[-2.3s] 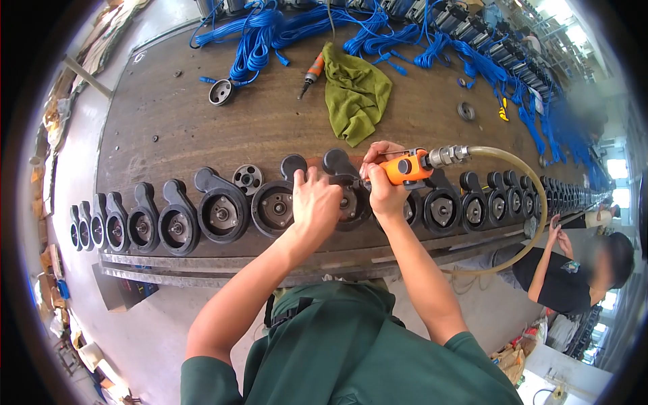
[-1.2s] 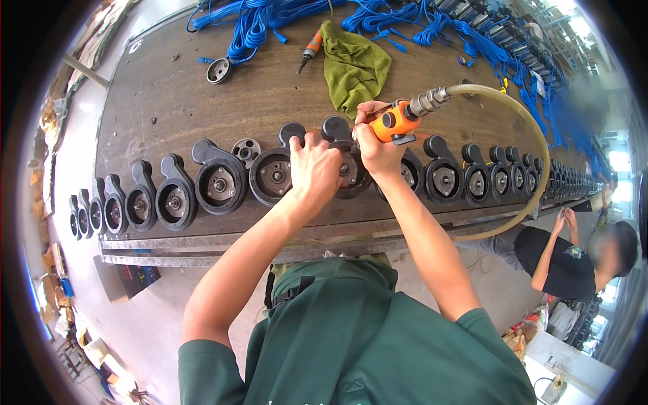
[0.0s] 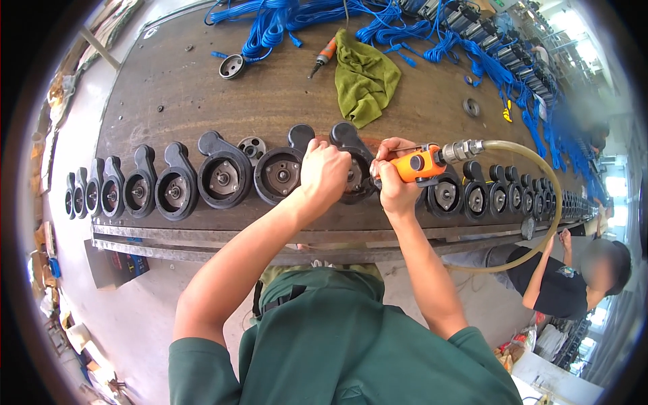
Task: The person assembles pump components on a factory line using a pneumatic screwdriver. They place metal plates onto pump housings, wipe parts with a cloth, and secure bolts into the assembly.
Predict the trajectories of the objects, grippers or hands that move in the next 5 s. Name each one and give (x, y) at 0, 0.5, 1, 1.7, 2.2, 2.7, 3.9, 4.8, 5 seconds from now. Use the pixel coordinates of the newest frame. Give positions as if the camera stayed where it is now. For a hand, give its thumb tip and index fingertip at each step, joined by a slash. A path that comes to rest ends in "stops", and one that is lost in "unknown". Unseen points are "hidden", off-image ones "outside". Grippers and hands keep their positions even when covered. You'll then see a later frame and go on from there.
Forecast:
orange pneumatic screwdriver with air hose: (417, 164) (416, 165) (421, 165) (413, 167) (404, 172) (403, 169) (388, 146) (386, 145) (380, 146)
right hand: (380, 159)/(388, 144) (381, 162)/(388, 145) (387, 164)/(391, 146) (379, 165)/(385, 150) (367, 170)/(375, 155) (368, 167)/(374, 152) (352, 148)/(350, 129) (352, 147)/(352, 128) (346, 149)/(346, 131)

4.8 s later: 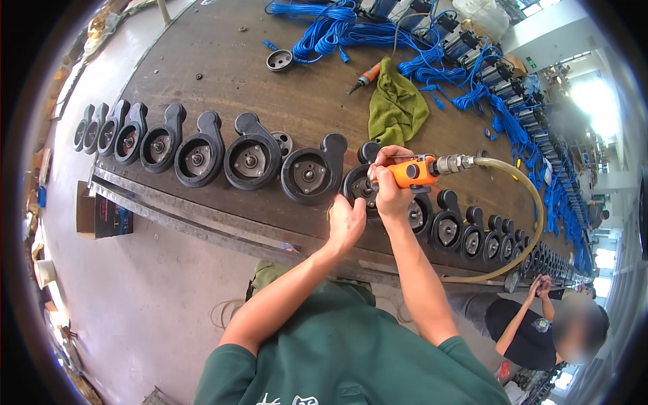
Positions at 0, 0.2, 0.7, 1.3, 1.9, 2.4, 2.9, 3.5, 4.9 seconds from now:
orange pneumatic screwdriver with air hose: (412, 172) (407, 171) (398, 171) (399, 167) (434, 172) (425, 169) (433, 192) (427, 202) (480, 243)
left hand: (360, 200)/(346, 196) (359, 199)/(346, 194) (360, 199)/(347, 197) (361, 197)/(348, 196) (361, 201)/(347, 198) (359, 202)/(346, 200) (359, 202)/(343, 192) (358, 202)/(346, 193) (394, 224)/(403, 208)
right hand: (382, 166)/(386, 149) (376, 166)/(381, 151) (367, 168)/(372, 153) (369, 166)/(373, 141) (406, 163)/(411, 146) (398, 162)/(403, 148) (404, 184)/(410, 164) (398, 194)/(404, 178) (461, 229)/(474, 216)

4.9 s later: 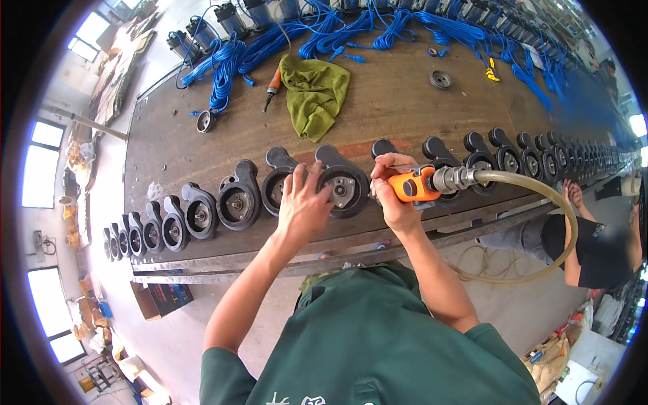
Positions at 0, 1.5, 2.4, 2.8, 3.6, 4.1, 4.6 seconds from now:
orange pneumatic screwdriver with air hose: (412, 186) (376, 158) (367, 146) (378, 153) (388, 168) (381, 176) (387, 159)
left hand: (330, 207)/(332, 187) (341, 205)/(331, 190) (341, 205)/(331, 191) (340, 202)/(330, 190) (336, 197)/(331, 190) (334, 196)/(331, 190) (342, 215)/(332, 215)
right hand: (376, 182)/(381, 160) (345, 166)/(346, 151) (337, 153)/(338, 141) (346, 160)/(344, 144) (359, 176)/(357, 161) (354, 183)/(351, 170) (356, 164)/(353, 148)

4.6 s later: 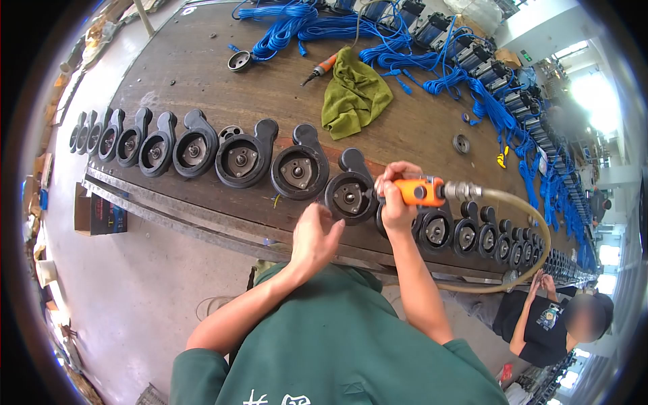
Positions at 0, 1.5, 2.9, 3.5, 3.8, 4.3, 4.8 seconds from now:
orange pneumatic screwdriver with air hose: (417, 192) (391, 176) (374, 180) (411, 205) (409, 209) (409, 208) (400, 220)
left hand: (342, 220)/(331, 215) (341, 204)/(329, 202) (342, 203)/(331, 199) (340, 204)/(330, 200) (340, 204)/(330, 202) (341, 205)/(330, 203) (343, 210)/(333, 201)
right hand: (387, 183)/(393, 168) (359, 174)/(362, 157) (343, 180)/(346, 166) (381, 198)/(385, 180) (380, 201)/(384, 183) (380, 201)/(385, 185) (372, 208)/(377, 199)

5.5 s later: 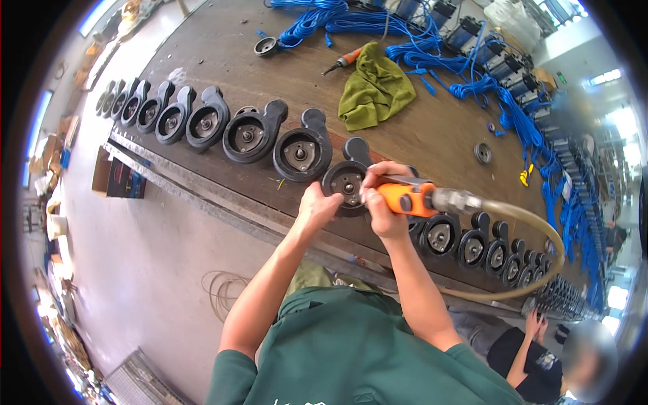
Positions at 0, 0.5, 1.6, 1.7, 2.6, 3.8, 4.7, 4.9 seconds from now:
orange pneumatic screwdriver with air hose: (406, 198) (421, 159) (396, 164) (403, 162) (403, 153) (505, 240) (504, 288) (505, 289)
green cloth: (374, 89) (374, 89) (374, 89) (374, 89) (374, 89) (374, 89) (381, 100) (382, 102)
left hand: (341, 195)/(335, 188) (356, 200)/(344, 195) (357, 202)/(344, 191) (358, 202)/(345, 191) (357, 202)/(346, 193) (364, 113)/(362, 102) (351, 102)/(350, 100) (352, 113)/(343, 105)
right hand: (368, 186)/(374, 164) (390, 154)/(395, 136) (365, 167)/(364, 152) (370, 162)/(371, 148) (379, 168)/(371, 148) (474, 211)/(492, 196) (487, 274)/(501, 259) (487, 275)/(501, 260)

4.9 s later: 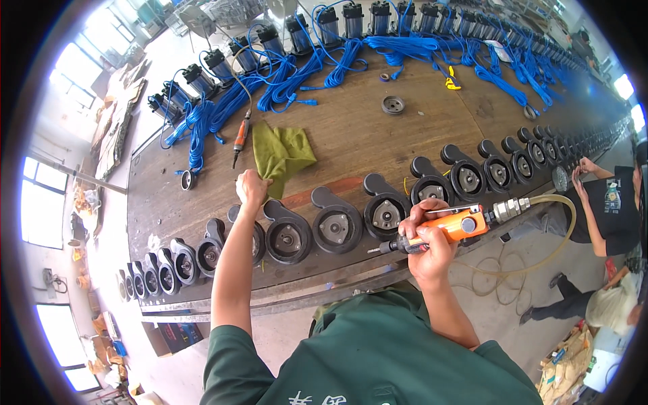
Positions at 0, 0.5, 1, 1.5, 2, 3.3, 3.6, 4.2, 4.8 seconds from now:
orange pneumatic screwdriver with air hose: (456, 226) (453, 229) (432, 220) (384, 205) (372, 205) (356, 180) (349, 179) (343, 184) (372, 201)
green cloth: (280, 153) (281, 169) stops
left hand: (267, 181)/(257, 181) (332, 231)/(329, 220) (331, 243)/(332, 216) (338, 242)/(334, 216) (340, 243)/(332, 225) (340, 241)/(333, 227) (339, 241)/(334, 225) stops
right hand: (423, 229)/(425, 204) (430, 226)/(432, 202) (403, 214)/(406, 188) (352, 208)/(353, 191) (345, 211)/(343, 195) (332, 189)/(330, 178) (328, 191)/(326, 181) (324, 197)/(319, 185) (348, 214)/(343, 199)

